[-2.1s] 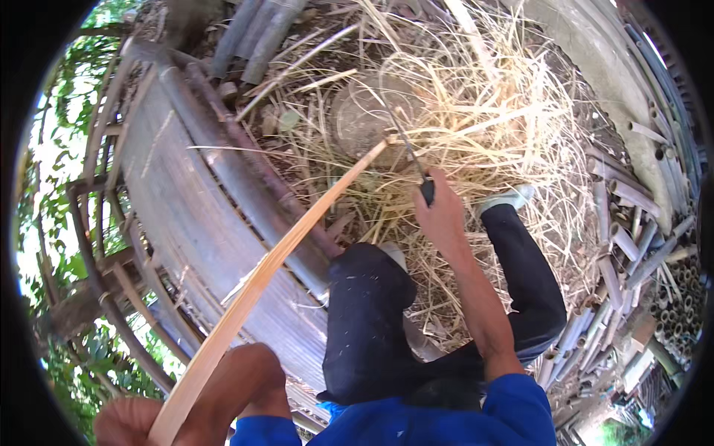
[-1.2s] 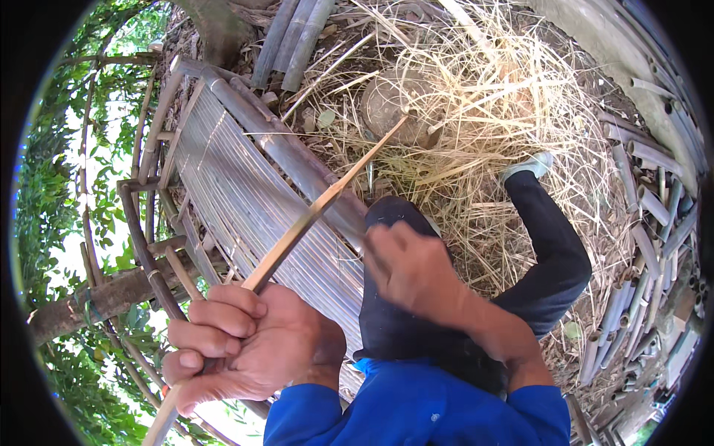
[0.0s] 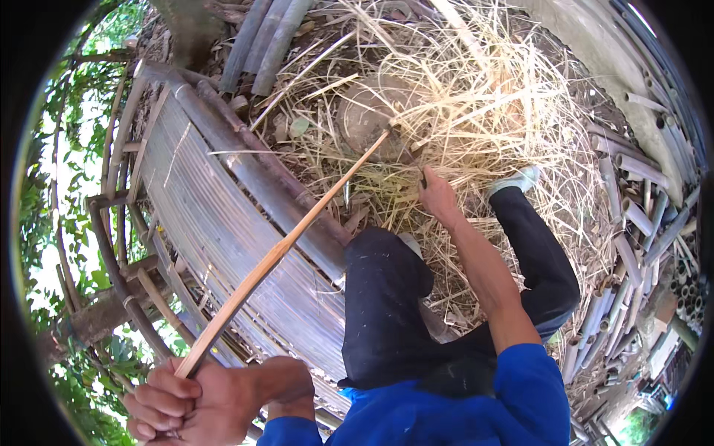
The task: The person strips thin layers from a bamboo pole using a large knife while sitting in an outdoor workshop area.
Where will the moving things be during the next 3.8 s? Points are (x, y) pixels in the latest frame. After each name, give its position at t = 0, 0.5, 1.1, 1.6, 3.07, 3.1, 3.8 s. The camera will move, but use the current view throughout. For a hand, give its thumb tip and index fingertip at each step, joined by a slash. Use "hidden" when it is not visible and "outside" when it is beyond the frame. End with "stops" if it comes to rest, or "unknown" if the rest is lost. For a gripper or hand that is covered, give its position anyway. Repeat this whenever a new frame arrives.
long thin bamboo strip: (276, 254) (265, 327) (272, 346) (271, 334) (243, 306) (244, 308) (254, 284)
large knife with black handle: (409, 153) (346, 252) (263, 277) (288, 243) (336, 240) (309, 260) (415, 181)
left hand: outside/(164, 435) outside outside outside outside/(141, 427) outside/(142, 428) outside/(156, 429)
right hand: (417, 182)/(422, 172) (371, 282)/(381, 272) (355, 337)/(355, 327) (364, 298)/(366, 288) (368, 272)/(372, 260) (362, 292)/(361, 280) (420, 206)/(423, 198)

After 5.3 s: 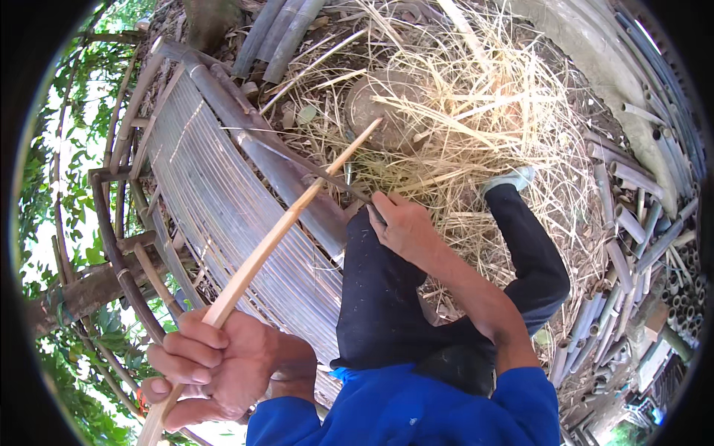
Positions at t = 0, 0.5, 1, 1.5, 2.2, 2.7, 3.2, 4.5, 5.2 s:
long thin bamboo strip: (274, 236) (256, 190) outside (349, 89) (450, 163) (451, 232) (444, 257) (441, 242) (423, 238)
large knife with black handle: (324, 176) (410, 151) (522, 112) (406, 177) (454, 199) (518, 134) (405, 278) (400, 284) (503, 125)
left hand: (172, 435)/(172, 392) (118, 340)/(133, 272) (280, 74)/(265, 35) (339, 260)/(331, 216) (373, 330)/(375, 305) (370, 344)/(383, 323) (397, 345)/(412, 318) (405, 333)/(411, 307) (362, 350)/(371, 332)
right hand: (374, 212)/(378, 205) (429, 187)/(438, 181) (523, 182)/(531, 186) (452, 245)/(482, 229) (485, 248)/(510, 223) (545, 214)/(550, 208) (453, 307)/(492, 286) (433, 315)/(469, 292) (533, 198)/(530, 198)

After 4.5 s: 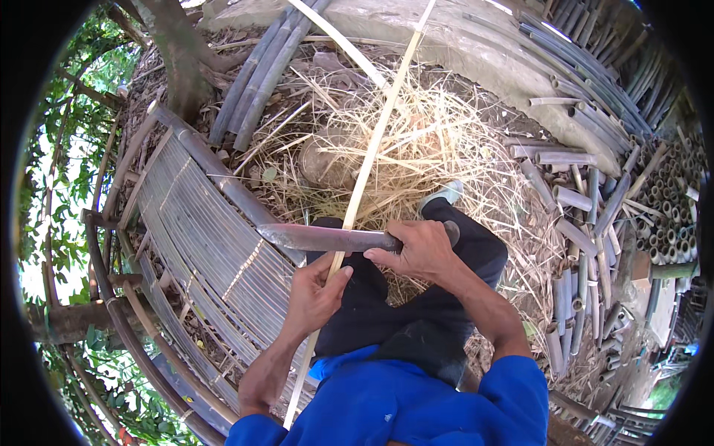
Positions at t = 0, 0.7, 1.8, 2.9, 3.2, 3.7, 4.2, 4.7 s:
long thin bamboo strip: (357, 195) (349, 203) (376, 264) (340, 201) (339, 203) (346, 216) (367, 247) (349, 220)
large knife with black handle: (340, 239) (388, 127) (450, 123) (339, 203) (335, 241) (361, 207) (485, 119) (336, 248)
left hand: (350, 270)/(352, 255) (322, 303)/(329, 293) (311, 364)/(315, 353) (328, 258)/(331, 253) (322, 274)/(324, 269) (323, 291)/(324, 288) (304, 348)/(311, 346) (331, 264)/(342, 273)
right hand: (370, 257)/(396, 240) (417, 160)/(430, 173) (441, 145)/(439, 169) (364, 220)/(389, 215) (366, 245)/(387, 236) (383, 221)/(402, 222) (479, 131)/(484, 150) (363, 265)/(388, 256)

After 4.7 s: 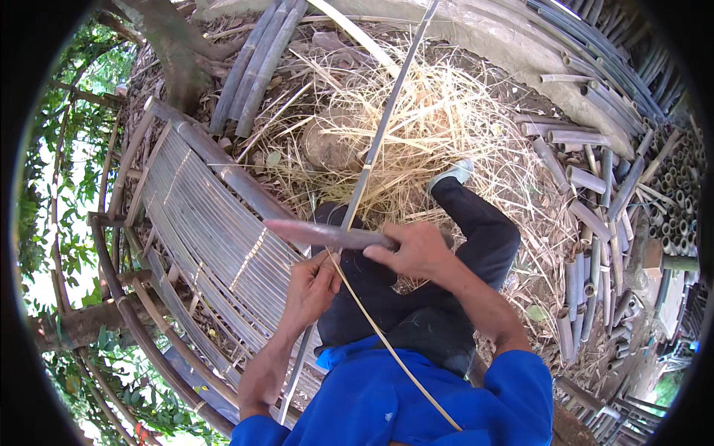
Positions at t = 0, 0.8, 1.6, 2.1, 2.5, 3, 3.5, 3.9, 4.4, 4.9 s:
long thin bamboo strip: (353, 206) (366, 228) (358, 205) (351, 218) (385, 252) (348, 202) (350, 214) (369, 233) (328, 251) (302, 246)
large knife with black handle: (340, 236) (435, 128) (345, 227) (358, 204) (487, 112) (350, 204) (378, 152) (437, 113) (471, 93) (426, 103)
left hand: (334, 253)/(346, 263) (328, 320)/(329, 303) (348, 264)/(353, 248) (342, 272)/(350, 262) (329, 350)/(335, 345) (333, 254)/(345, 242) (331, 263)/(345, 254) (325, 324)/(339, 322) (267, 336)/(270, 328) (251, 310)/(263, 287)
right hand: (368, 254)/(395, 243) (442, 148)/(451, 157) (378, 234)/(398, 226) (385, 222)/(406, 215) (482, 118)/(492, 139) (382, 219)/(402, 215) (395, 193)/(415, 197) (455, 137)/(467, 157) (450, 114)/(445, 125) (408, 125)/(409, 133)

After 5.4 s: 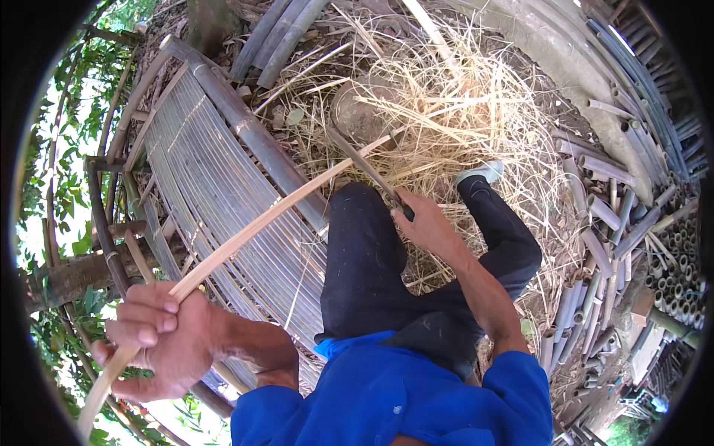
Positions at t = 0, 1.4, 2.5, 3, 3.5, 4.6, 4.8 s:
long thin bamboo strip: (240, 239) (310, 188) (308, 187) (305, 182) (296, 183) (303, 180) (300, 193)
large knife with black handle: (368, 171) (314, 177) (386, 143) (365, 152) (321, 156) (372, 148) (353, 156)
left hand: (121, 397)/(106, 345) (176, 358)/(203, 279) (143, 326)/(170, 289) (140, 318)/(150, 262) (125, 306)/(154, 271) (156, 332)/(191, 302) (164, 347)/(193, 321)
right hand: (397, 212)/(400, 192) (365, 186)/(375, 175) (396, 166)/(406, 163) (367, 169)/(376, 161) (361, 177)/(369, 168) (375, 164)/(386, 156) (361, 171)/(372, 160)

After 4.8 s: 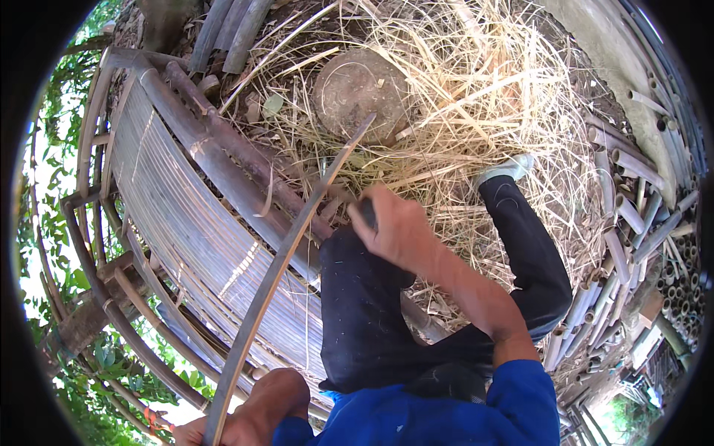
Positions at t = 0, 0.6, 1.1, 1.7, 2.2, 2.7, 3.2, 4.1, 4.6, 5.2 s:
long thin bamboo strip: (271, 279) (268, 275) (256, 267) (263, 271) (266, 278) (258, 269) (115, 334) (177, 317) (271, 338) (218, 355)
large knife with black handle: (340, 192) (364, 150) (386, 139) (389, 131) (290, 190) (404, 129) (403, 105) (543, 143) (556, 103) (499, 108)
left hand: outside outside outside outside outside outside (101, 391)/(93, 374) (195, 355)/(173, 341) (297, 382)/(276, 355) (214, 356)/(206, 341)
right hand: (354, 214)/(368, 197) (380, 172)/(393, 166) (390, 165)/(402, 161) (404, 158)/(416, 155) (354, 222)/(366, 208) (409, 155)/(422, 153) (409, 209)/(441, 185) (495, 239)/(515, 228) (537, 174)/(553, 165) (508, 190)/(525, 180)

